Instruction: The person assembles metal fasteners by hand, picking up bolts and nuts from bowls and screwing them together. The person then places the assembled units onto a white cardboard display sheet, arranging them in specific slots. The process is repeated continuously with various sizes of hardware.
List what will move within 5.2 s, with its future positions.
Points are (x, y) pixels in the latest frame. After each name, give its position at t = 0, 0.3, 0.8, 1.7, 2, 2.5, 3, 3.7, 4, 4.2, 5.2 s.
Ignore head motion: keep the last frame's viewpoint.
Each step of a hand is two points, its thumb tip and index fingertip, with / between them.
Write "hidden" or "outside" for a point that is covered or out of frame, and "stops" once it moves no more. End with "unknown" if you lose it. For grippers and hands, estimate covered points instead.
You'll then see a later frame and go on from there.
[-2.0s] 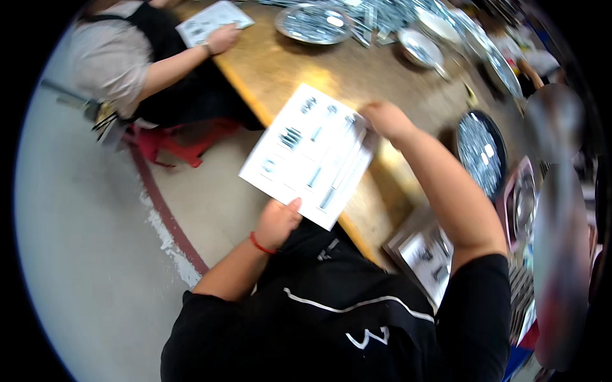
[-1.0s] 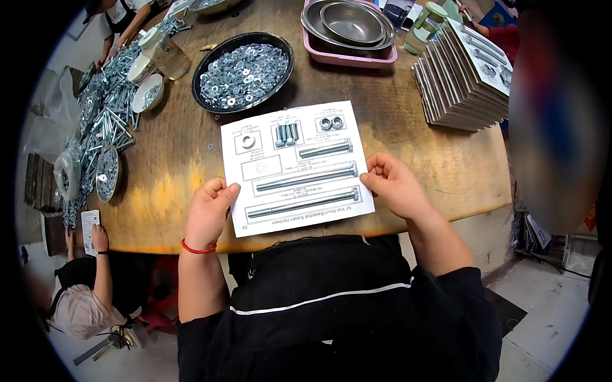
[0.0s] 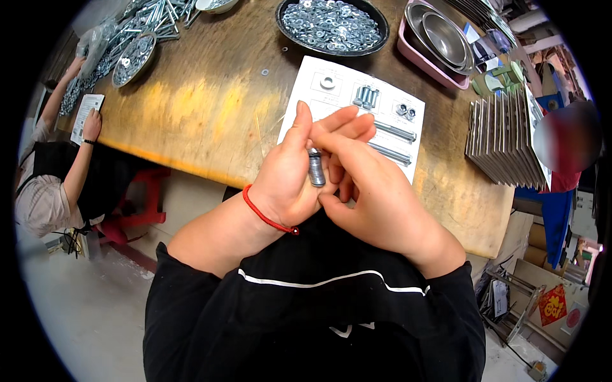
long stack of metal washers: (317, 167) (308, 174) (322, 143) (320, 190) (315, 191) (285, 172) (292, 169) (310, 185) (291, 171) (286, 172) hidden
small stack of metal washers: hidden hidden hidden hidden (330, 189) (316, 108) (308, 108) stops
small stack of metal washers: hidden hidden hidden hidden hidden hidden hidden (320, 183) (302, 166) (295, 165) (319, 109)
left hand: (296, 106)/(352, 109) (293, 115)/(352, 125) (317, 147)/(350, 162) (334, 200)/(346, 199) (327, 202)/(338, 203) (295, 178)/(311, 177) (302, 178)/(316, 174) (323, 198)/(333, 197) (306, 180)/(323, 181) (298, 177)/(316, 179) (274, 123)/(302, 135)
right hand: (331, 191)/(317, 145) (318, 190)/(315, 168) (331, 161)/(332, 141) (339, 194)/(335, 178) (333, 198)/(327, 178) (321, 115)/(328, 105) (312, 173)/(296, 153) (326, 192)/(316, 172) (312, 178)/(303, 157) (306, 175)/(296, 155) (308, 137)/(309, 110)

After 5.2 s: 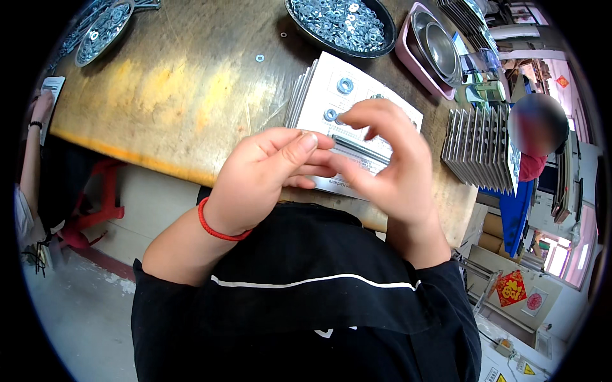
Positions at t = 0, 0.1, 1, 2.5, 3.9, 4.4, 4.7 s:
long stack of metal washers: hidden hidden (348, 199) (303, 172) (343, 207) (324, 191) (309, 184)
small stack of metal washers: hidden hidden hidden hidden hidden (373, 156) (363, 124)
left hand: (307, 134)/(329, 148) (321, 134)/(346, 151) (351, 213)/(355, 197) (313, 182)/(319, 171) (350, 225)/(351, 202) (333, 206)/(338, 191) (317, 196)/(326, 183)
right hand: (342, 153)/(350, 125) (328, 171)/(338, 142) (358, 209)/(366, 196) (351, 126)/(355, 113) (349, 211)/(350, 199) (374, 167)/(372, 152) (368, 133)/(369, 119)

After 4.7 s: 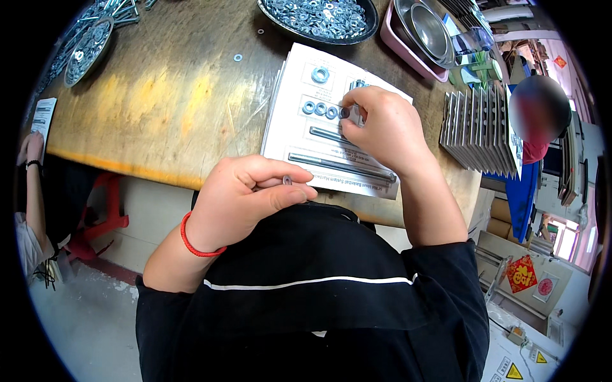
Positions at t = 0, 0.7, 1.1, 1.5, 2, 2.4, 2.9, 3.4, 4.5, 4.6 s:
long stack of metal washers: (287, 180) (275, 175) (272, 173) (265, 162) hidden hidden hidden hidden hidden hidden
left hand: (296, 192)/(305, 178) (289, 186)/(296, 173) (284, 184)/(292, 171) (274, 166)/(286, 156) outside (228, 36)/(229, 22) (229, 89)/(228, 85) (231, 92)/(232, 90) (225, 84)/(228, 84) (221, 81)/(226, 81)
right hand: (351, 122)/(351, 107) (324, 114)/(318, 96) (318, 113)/(312, 103) (328, 113)/(321, 93) (430, 148)/(437, 131) (433, 141)/(436, 130) (347, 32)/(337, 17) (327, 39)/(323, 26) (327, 20)/(325, 11) (327, 15)/(325, 8)

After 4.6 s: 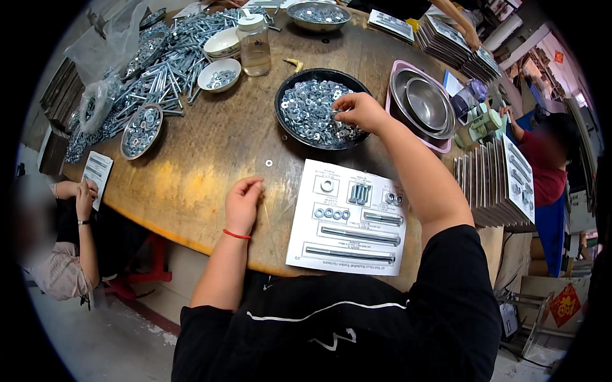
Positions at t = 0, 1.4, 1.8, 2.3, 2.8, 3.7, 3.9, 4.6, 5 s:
white hardware display card: (96, 178) (96, 178) (96, 178) (96, 178) (96, 178) (156, 214) (168, 210) (348, 229) (348, 224)
long stack of metal washers: (338, 114) (303, 263) (304, 272) (265, 259) hidden hidden hidden hidden hidden
left hand: (259, 183)/(263, 182) (291, 219)/(321, 214) (278, 226)/(328, 220) (239, 223)/(260, 233) (131, 257)/(143, 261) (144, 240)/(151, 232) (154, 244)/(163, 241) (351, 266)/(341, 289) (344, 267)/(356, 275)
right hand: (336, 120)/(334, 112) (314, 268)/(298, 265) (313, 284)/(298, 266) (297, 283)/(271, 263) (218, 194)/(211, 177) (173, 176)/(176, 174) (197, 158)/(196, 156) (399, 163)/(392, 160) (384, 172)/(378, 168)

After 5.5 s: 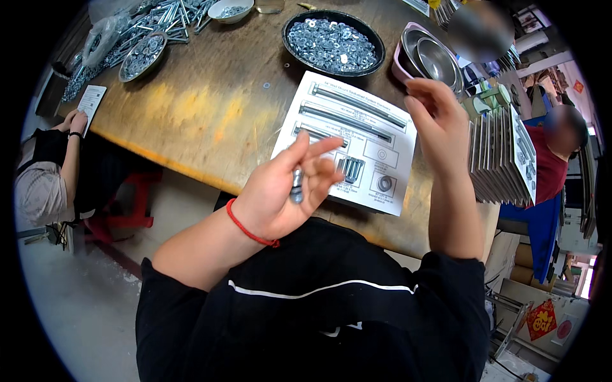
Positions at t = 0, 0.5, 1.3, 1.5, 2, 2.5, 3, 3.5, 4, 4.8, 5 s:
long stack of metal washers: (296, 186) (328, 203) (354, 228) (354, 229) (350, 227) (337, 226) (343, 217) (347, 232) (343, 231) (342, 218) (347, 224)
small stack of metal washers: hidden hidden hidden hidden (365, 230) (374, 148) stops
small stack of metal washers: hidden hidden hidden hidden hidden hidden hidden hidden (380, 207) (379, 152) (379, 152)
left hand: (298, 136)/(337, 142) (322, 146)/(368, 157) (363, 238)/(373, 235) (362, 241)/(373, 235) (358, 238)/(372, 238) (345, 238)/(359, 236) (350, 229)/(362, 223) (357, 244)/(363, 241) (356, 245)/(366, 242) (353, 232)/(361, 227) (359, 236)/(364, 230)
right hand: (410, 102)/(411, 86) (332, 217)/(329, 194) (364, 232)/(372, 224) (364, 235)/(370, 223) (361, 235)/(364, 219) (377, 155)/(382, 147) (356, 224)/(354, 210) (359, 233)/(357, 222) (378, 209)/(377, 193) (371, 208)/(372, 191) (358, 230)/(356, 216)

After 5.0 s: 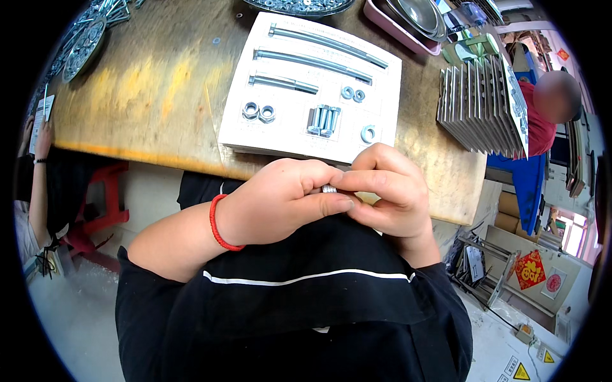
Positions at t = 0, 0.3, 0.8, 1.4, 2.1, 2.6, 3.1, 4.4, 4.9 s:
long stack of metal washers: (329, 189) (331, 197) (331, 207) (320, 209) (206, 132) (145, 90) (205, 85) (349, 200) (355, 203)
small stack of metal washers: hidden hidden (344, 211) (374, 99) stops
small bunch of metal washers: hidden hidden hidden hidden hidden (312, 1) (232, 85) hidden hidden
left hand: (347, 204)/(351, 194) (352, 213)/(352, 205) (348, 231)/(355, 217) (336, 232)/(353, 214) (136, 74)/(141, 107) (149, 68)/(142, 85) (173, 45)/(236, 11) (356, 223)/(362, 199) (361, 222)/(363, 207)
right hand: (344, 195)/(340, 179) (344, 202)/(344, 188) (344, 217)/(341, 202) (377, 107)/(377, 96) (360, 10)/(355, 0) (316, 6)/(314, 3) (246, 92)/(242, 74) (355, 207)/(363, 192) (361, 211)/(365, 197)

